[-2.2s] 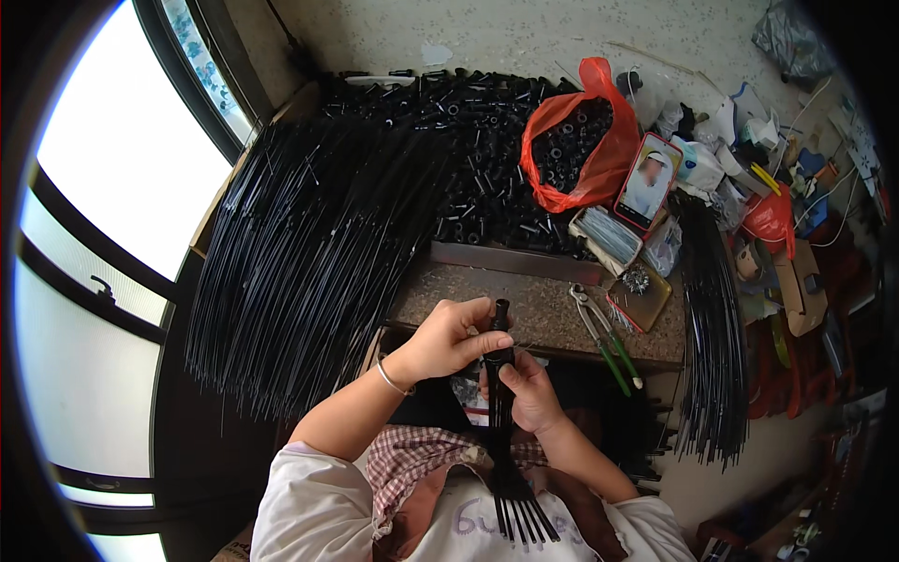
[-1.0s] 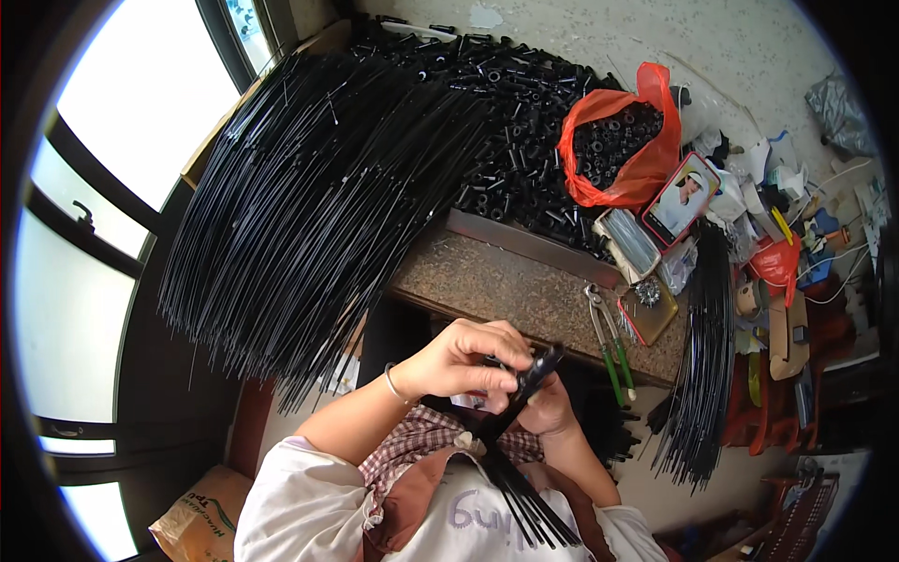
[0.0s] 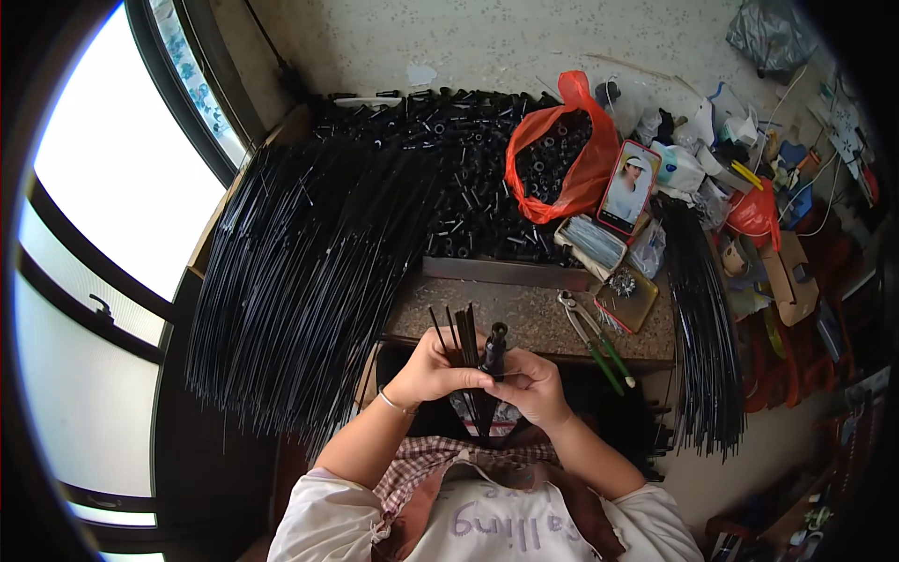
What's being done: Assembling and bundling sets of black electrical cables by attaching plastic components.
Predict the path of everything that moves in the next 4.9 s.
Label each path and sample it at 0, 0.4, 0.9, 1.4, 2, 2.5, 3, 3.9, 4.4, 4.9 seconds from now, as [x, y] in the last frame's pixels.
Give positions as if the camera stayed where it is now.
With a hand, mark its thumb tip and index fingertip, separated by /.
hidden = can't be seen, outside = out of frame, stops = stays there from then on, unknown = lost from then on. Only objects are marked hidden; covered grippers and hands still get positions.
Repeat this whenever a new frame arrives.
bundle of black ribs with plastic sleeve: [478, 379] [470, 369] [467, 383] [480, 365] [486, 322] [495, 310] [441, 292] [466, 285] [440, 282] [444, 286]
green-handled pincers: [593, 337] [593, 337] [593, 337] [593, 337] [593, 337] [571, 335] [536, 339] [552, 344] [538, 353] [543, 351]
left hand: [500, 403]/[501, 371] [497, 381]/[497, 354] [491, 413]/[500, 370] [506, 387]/[507, 362] [524, 360]/[524, 335] [544, 366]/[522, 284] [515, 379]/[467, 252] [527, 395]/[503, 284] [518, 398]/[493, 287] [520, 413]/[502, 288]
right hand: [501, 404]/[500, 388] [495, 386]/[502, 379] [492, 404]/[505, 379] [501, 385]/[516, 372] [546, 377]/[552, 367] [591, 392]/[592, 373] [606, 396]/[608, 384] [577, 401]/[575, 372] [576, 408]/[579, 386] [585, 387]/[585, 369]

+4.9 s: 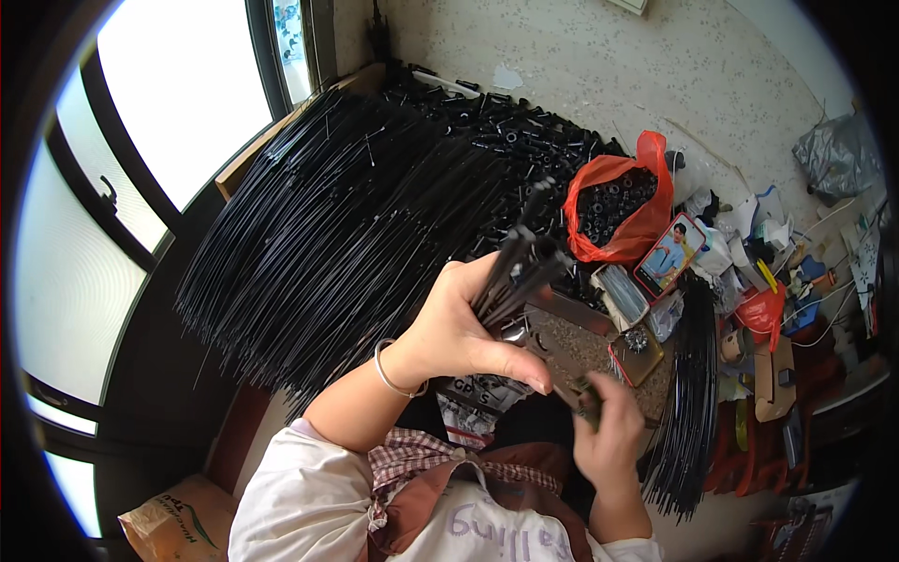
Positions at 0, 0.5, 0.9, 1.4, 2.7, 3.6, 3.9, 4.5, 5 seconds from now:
bundle of black ribs with plastic sleeve: [511, 287] [522, 289] [494, 296] [446, 295] [473, 294] [500, 300] [516, 317] [481, 308] [479, 323]
green-handled pincers: [558, 375] [529, 398] [541, 390] [573, 362] [510, 402] [543, 379] [540, 403] [538, 373] [605, 310]
left hand: [551, 427]/[559, 306] [558, 383]/[554, 329] [561, 389]/[555, 325] [509, 351]/[498, 324] [513, 340]/[514, 325] [553, 396]/[539, 321] [569, 400]/[546, 349] [541, 376]/[526, 342] [526, 385]/[515, 352]
right hand: [586, 419]/[592, 403] [528, 463]/[513, 438] [528, 434]/[536, 423] [578, 446]/[582, 416] [522, 467]/[513, 448] [561, 434]/[569, 408] [548, 452]/[529, 416] [516, 427]/[518, 424] [623, 364]/[628, 354]

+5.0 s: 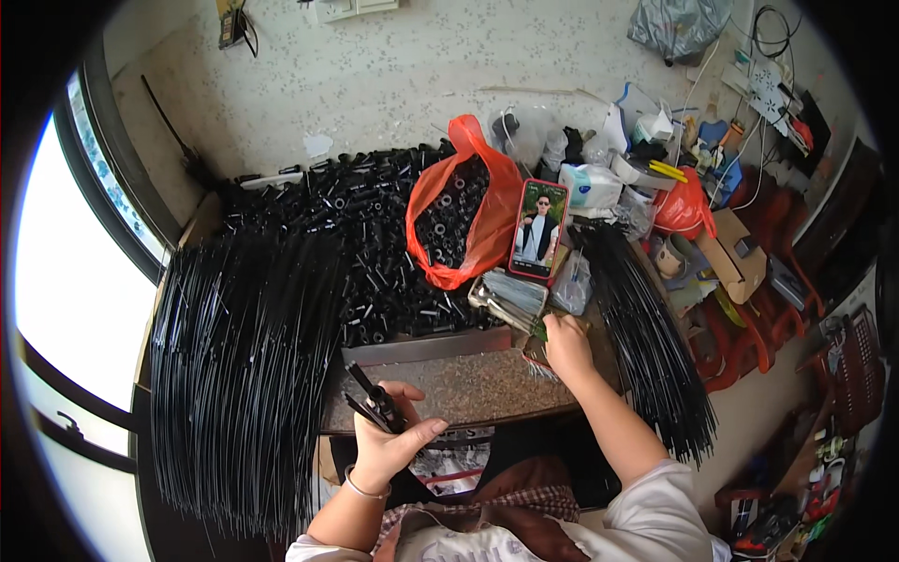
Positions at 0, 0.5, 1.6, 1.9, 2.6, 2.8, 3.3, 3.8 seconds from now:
bundle of black ribs with plastic sleeve: [381, 407] [451, 414] [323, 412] [385, 406] [391, 412] [387, 415] [402, 414] [494, 415]
green-handled pincers: [513, 312] [561, 301] [486, 399] [479, 454] [487, 438] [484, 446] [489, 446] hidden
left hand: [456, 438]/[429, 414] [514, 444]/[488, 385] [421, 444]/[400, 380] [465, 453]/[443, 406] [481, 441]/[446, 414] [475, 441]/[440, 418] [485, 436]/[449, 428] [530, 427]/[429, 351]
right hand: [559, 349]/[559, 337] [530, 369]/[538, 359] [508, 469]/[496, 465] [512, 494]/[488, 474] [516, 478]/[498, 445] [513, 478]/[496, 446] [511, 477]/[499, 449] [544, 403]/[553, 377]

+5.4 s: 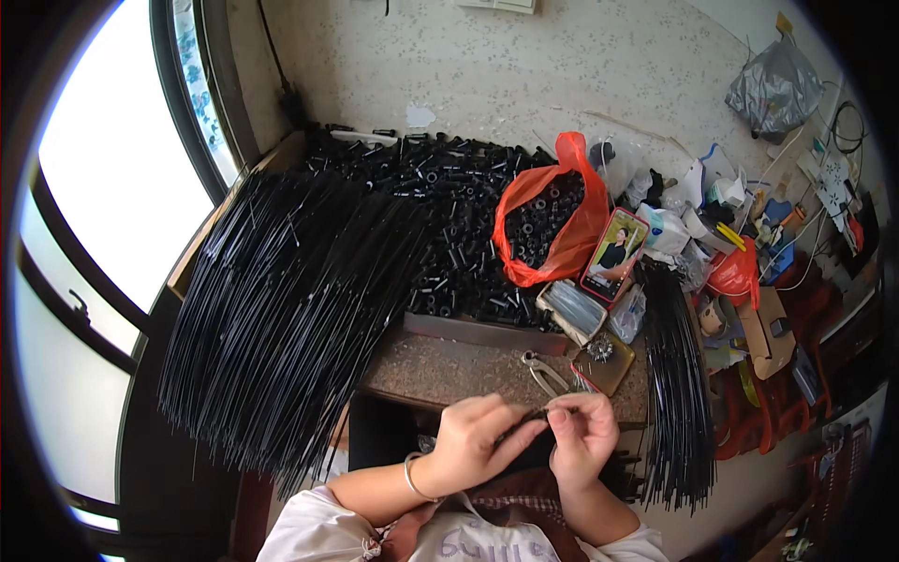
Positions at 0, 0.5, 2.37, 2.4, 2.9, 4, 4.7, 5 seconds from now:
bundle of black ribs with plastic sleeve: [531, 419] [547, 392] [514, 424] [514, 423] [493, 428] [479, 446] [452, 418] [414, 408]
green-handled pincers: [553, 381] [553, 381] [553, 381] [553, 381] [553, 381] [553, 381] [540, 391] [513, 402]
black plastic ring cap: hidden hidden [544, 400] [544, 402] [524, 408] [481, 423] [438, 389] [421, 375]
left hand: [544, 438]/[533, 424] [538, 267]/[541, 260] [522, 422]/[525, 416] [523, 421]/[525, 413] [535, 448]/[521, 416] [491, 441]/[505, 435] [488, 379]/[529, 362] [423, 355]/[470, 337]
right hand: [563, 422]/[574, 414] [591, 383]/[586, 377] [556, 426]/[556, 397] [556, 429]/[555, 399] [536, 437]/[541, 412] [513, 456]/[521, 456] [561, 448]/[566, 438] [560, 464]/[573, 456]

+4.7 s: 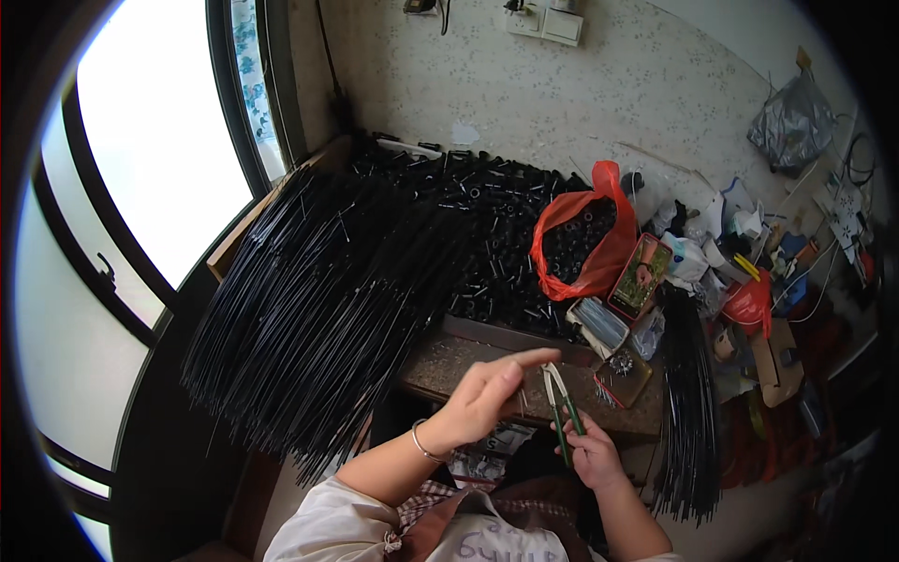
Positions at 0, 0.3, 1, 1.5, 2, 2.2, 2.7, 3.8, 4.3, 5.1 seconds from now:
bundle of black ribs with plastic sleeve: [485, 414] [450, 401] [468, 420] [453, 399] [489, 397] [472, 389] [468, 390] [489, 400] [469, 412] [516, 422]
green-handled pincers: [560, 405] [540, 410] [523, 453] [509, 454] [533, 452] [533, 411] [538, 413] [519, 449] [620, 360] [663, 337]
black plastic ring cap: [476, 385] [461, 371] [482, 400] [455, 378] [493, 378] [471, 370] [468, 372] [490, 387] [468, 405] [519, 413]
left hand: [526, 377]/[560, 368] [467, 351]/[508, 340] [482, 381]/[518, 356] [499, 383]/[501, 347] [555, 442]/[536, 345] [547, 438]/[518, 336] [537, 446]/[509, 336] [541, 411]/[534, 379] [521, 444]/[506, 380] [563, 449]/[563, 397]
right hand: [577, 460]/[582, 451] [579, 471]/[592, 462] [577, 498]/[557, 516] [540, 494]/[542, 479] [541, 503]/[536, 493] [567, 455]/[572, 429] [581, 459]/[584, 437] [514, 503]/[507, 488] [620, 399]/[633, 391] [608, 394]/[621, 387]

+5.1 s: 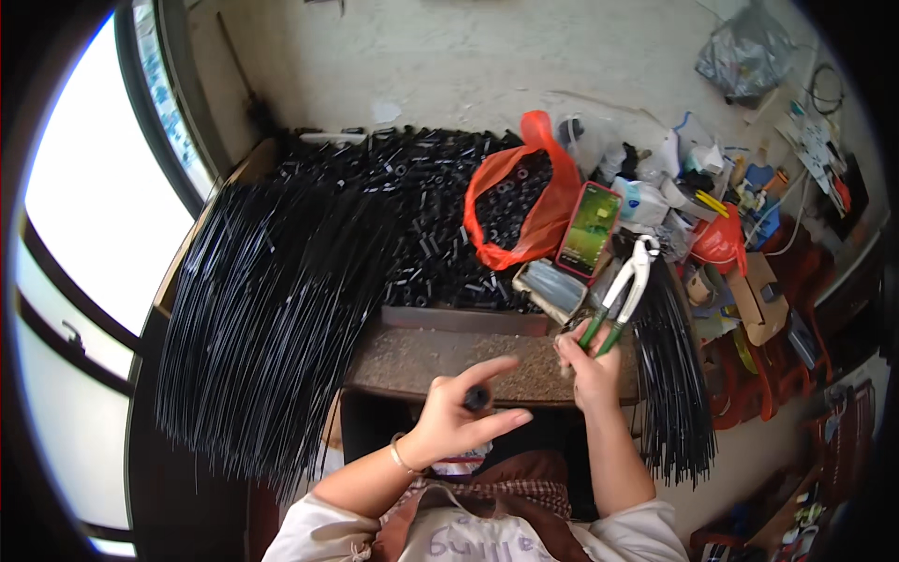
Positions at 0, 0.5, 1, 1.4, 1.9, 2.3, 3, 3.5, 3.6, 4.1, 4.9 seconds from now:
bundle of black ribs with plastic sleeve: [475, 407] [479, 419] [459, 425] [421, 396] [429, 397] [413, 398] [427, 425] [581, 367] [690, 271] [660, 326] hidden
green-handled pincers: [622, 292] [585, 344] [562, 322] [492, 435] [501, 424] [487, 430] [509, 358] [511, 373] stops
black plastic ring cap: [476, 398] [482, 405] [459, 415] [417, 383] [425, 384] [408, 388] [386, 406] hidden hidden hidden hidden
small bunch of thin black ribs: hidden hidden hidden hidden hidden hidden hidden hidden hidden [295, 304] [282, 264]
left hand: [530, 429]/[520, 373] [549, 440]/[513, 359] [514, 447]/[501, 358] [491, 421]/[472, 363] [486, 400]/[468, 382] [481, 404]/[462, 380] [415, 437]/[441, 414] [353, 391]/[373, 291] [458, 417]/[479, 364] [321, 332]/[318, 327] [306, 293]/[295, 307]
right hand: [573, 359]/[587, 350] [528, 430]/[541, 398] [520, 425]/[533, 397] [525, 481]/[505, 455] [543, 463]/[528, 426] [514, 463]/[505, 427] [523, 401]/[544, 381] [584, 411]/[613, 365] [679, 365]/[700, 336] [676, 364]/[692, 345] [527, 396]/[519, 385]

